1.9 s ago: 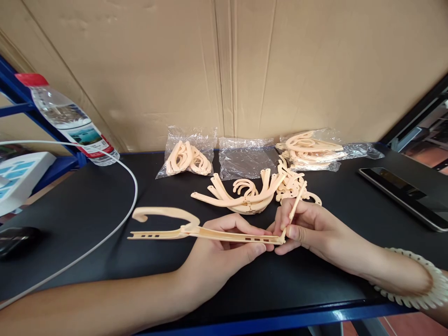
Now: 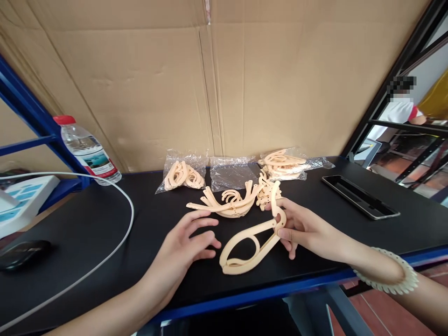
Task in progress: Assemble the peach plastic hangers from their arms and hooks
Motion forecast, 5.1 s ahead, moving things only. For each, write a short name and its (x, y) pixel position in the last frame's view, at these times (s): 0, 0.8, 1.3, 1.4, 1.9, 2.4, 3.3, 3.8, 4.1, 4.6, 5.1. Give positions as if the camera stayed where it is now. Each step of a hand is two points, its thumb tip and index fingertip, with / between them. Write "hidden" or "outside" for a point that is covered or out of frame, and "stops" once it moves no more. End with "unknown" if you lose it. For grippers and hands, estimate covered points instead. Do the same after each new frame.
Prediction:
peach folding hanger with hook: (234, 262) (219, 239) (218, 236) (222, 243) (230, 261) (229, 257) (239, 256) (252, 251) (244, 246) (249, 253) (245, 249)
small curved peach hanger arm: (276, 205) (260, 231) (265, 235) (267, 237) (271, 238) (273, 230) (273, 231) (280, 242) (282, 239) (268, 235) (260, 222)
left hand: (216, 228)/(213, 218) (209, 224)/(201, 229) (207, 225)/(198, 230) (211, 230)/(201, 231) (227, 246)/(221, 215) (223, 242)/(191, 207) (249, 263)/(254, 258) (239, 255)/(253, 248) (236, 253)/(244, 242) (240, 252)/(250, 254) (238, 251)/(248, 251)
right hand: (273, 232)/(271, 216) (282, 242)/(254, 229) (266, 242)/(248, 228) (269, 243)/(251, 229) (263, 246)/(253, 233) (280, 232)/(290, 239) (283, 230)/(272, 230) (278, 256)/(264, 239) (281, 198)/(269, 197) (275, 231)/(275, 238) (251, 205)/(243, 200)

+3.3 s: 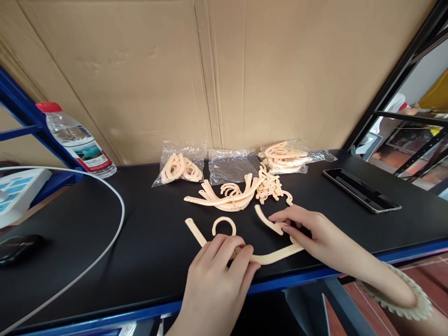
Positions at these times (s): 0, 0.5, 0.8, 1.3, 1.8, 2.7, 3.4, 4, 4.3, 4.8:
peach folding hanger with hook: (238, 250) (252, 245) (243, 240) (248, 246) (244, 243) (234, 224) stops
small curved peach hanger arm: (272, 225) (280, 235) (283, 233) (267, 229) (259, 216) stops
peach folding hanger with hook: (230, 199) (230, 199) (230, 199) (230, 199) (231, 200) (234, 238) (218, 239) (213, 242) (198, 231) (195, 228)
small curved peach hanger arm: hidden hidden hidden hidden hidden hidden (288, 195) (319, 169) (320, 206) (291, 218)
left hand: (247, 257)/(253, 252) (238, 249)/(252, 242) (234, 247)/(243, 236) (239, 246)/(249, 248) (237, 245)/(247, 245) (277, 236)/(270, 221) (263, 229)/(264, 225) (265, 233)/(262, 229) (251, 231)/(249, 228) (240, 230)/(239, 234)
right hand: (283, 224)/(271, 223) (277, 249)/(263, 233) (282, 192)/(269, 191) (275, 225)/(274, 232) (251, 199)/(242, 194) (266, 229)/(254, 230) (284, 198)/(290, 200) (321, 186)/(324, 184) (308, 217)/(303, 212) (278, 225)/(278, 230)

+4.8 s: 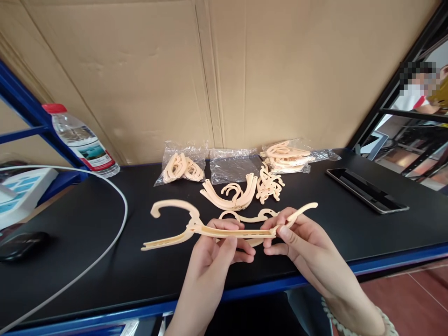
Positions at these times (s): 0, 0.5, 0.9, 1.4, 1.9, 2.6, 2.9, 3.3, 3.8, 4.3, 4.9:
peach folding hanger with hook: (195, 227) (189, 234) (192, 234) (186, 242) (181, 239) (180, 242) (179, 243) (178, 242) (176, 247) (174, 240) (177, 242)
small curved peach hanger arm: (293, 217) (290, 219) (286, 218) (285, 219) (293, 220) (287, 219) (285, 218) (285, 219) (284, 217) (285, 217) (286, 221)
left hand: (241, 230)/(239, 233) (250, 234)/(235, 234) (249, 233)/(235, 239) (247, 236)/(234, 243) (246, 236)/(230, 242) (242, 237)/(229, 245) stops
right hand: (279, 225)/(280, 229) (281, 227)/(280, 231) (277, 228)/(278, 234) (272, 231)/(275, 236) (270, 231)/(273, 235) (271, 225)/(269, 234) (271, 226)/(273, 237) (273, 228)/(278, 238) (269, 229)/(271, 237) (269, 226)/(272, 237) (271, 232)/(275, 240)

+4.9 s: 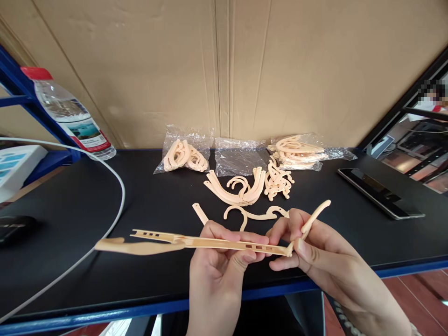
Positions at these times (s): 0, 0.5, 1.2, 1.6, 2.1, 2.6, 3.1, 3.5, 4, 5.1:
peach folding hanger with hook: (182, 242) (178, 249) (183, 248) (188, 252) (176, 236) (231, 248) (241, 241) (241, 235) (238, 235) (238, 238)
small curved peach hanger arm: (308, 225) (308, 224) (304, 227) (305, 225) (322, 239) (321, 205) (280, 208) (279, 206) (274, 213) (266, 216)
left hand: (255, 240)/(239, 246) (253, 241)/(238, 249) (258, 243)/(244, 253) (257, 242)/(241, 251) (250, 236)/(233, 243) (229, 225)/(208, 211) (223, 228)/(201, 202) (215, 230)/(199, 211) (228, 246)/(226, 227) (228, 244)/(233, 246)
right hand: (289, 236)/(295, 245) (288, 234)/(291, 241) (289, 243)/(295, 247) (283, 235)/(293, 243) (285, 241)/(287, 248) (318, 230)/(308, 199) (302, 221)/(284, 202) (292, 220)/(281, 204) (285, 220)/(276, 214) (289, 241)/(269, 216)

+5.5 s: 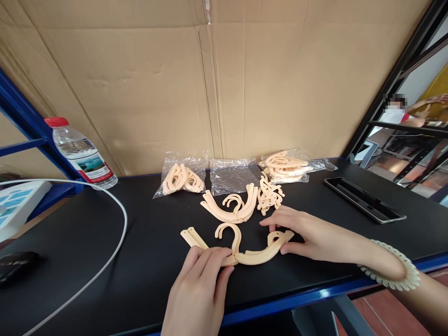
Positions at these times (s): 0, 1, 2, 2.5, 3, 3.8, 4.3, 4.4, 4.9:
peach folding hanger with hook: (235, 256) (249, 253) stops
small curved peach hanger arm: (276, 234) (287, 232) stops
peach folding hanger with hook: (234, 214) (234, 214) (231, 213) (232, 193) (232, 188) (232, 213) (226, 222) (224, 221) (215, 213)
small curved peach hanger arm: hidden hidden (264, 185) (272, 174) (263, 166) (243, 202) (243, 205) (242, 205) (279, 177)
left hand: (224, 265)/(232, 257) (227, 247)/(236, 235) (214, 203)/(222, 208) (216, 198)/(218, 194) (210, 194)/(216, 191) (241, 214)/(235, 202) (241, 214)/(245, 218) (247, 225)/(243, 217) (229, 224)/(216, 220)
right hand: (281, 249)/(261, 230) (276, 200)/(273, 199) (266, 202)/(262, 204) (273, 177)/(273, 176) (275, 170)/(270, 173) (245, 200)/(242, 206) (244, 211)/(246, 213) (244, 212)/(246, 211) (271, 184)/(274, 185)

